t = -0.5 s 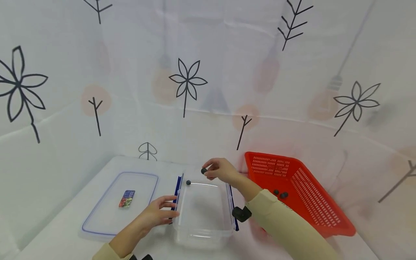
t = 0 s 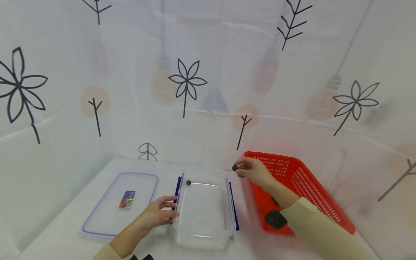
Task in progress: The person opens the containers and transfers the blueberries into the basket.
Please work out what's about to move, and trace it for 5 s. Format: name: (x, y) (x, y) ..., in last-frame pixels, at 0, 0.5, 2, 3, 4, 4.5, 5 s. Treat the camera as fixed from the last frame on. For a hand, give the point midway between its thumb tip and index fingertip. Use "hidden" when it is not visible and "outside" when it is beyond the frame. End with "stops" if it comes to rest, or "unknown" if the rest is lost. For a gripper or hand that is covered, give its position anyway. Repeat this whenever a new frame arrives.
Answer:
dark blueberry: (235, 168) (266, 168) (280, 198) stops
right hand: (242, 169) (274, 170) (293, 182) (249, 171) (212, 173) (200, 174) (197, 172)

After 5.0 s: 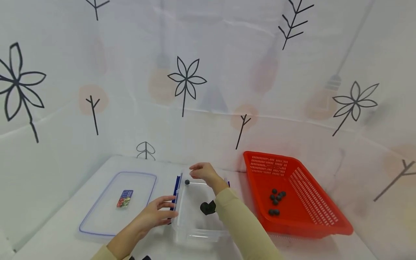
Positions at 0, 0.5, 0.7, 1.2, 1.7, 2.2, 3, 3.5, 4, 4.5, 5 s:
dark blueberry: (187, 182) (187, 182) (187, 182) (185, 185) (184, 189) (185, 175) (203, 169) (227, 170) (259, 172) (278, 176) (280, 181)
right hand: (196, 172) (195, 178) (196, 181) (192, 187) (190, 191) (191, 178) (210, 170) (233, 173) (265, 174) (284, 179) (288, 185)

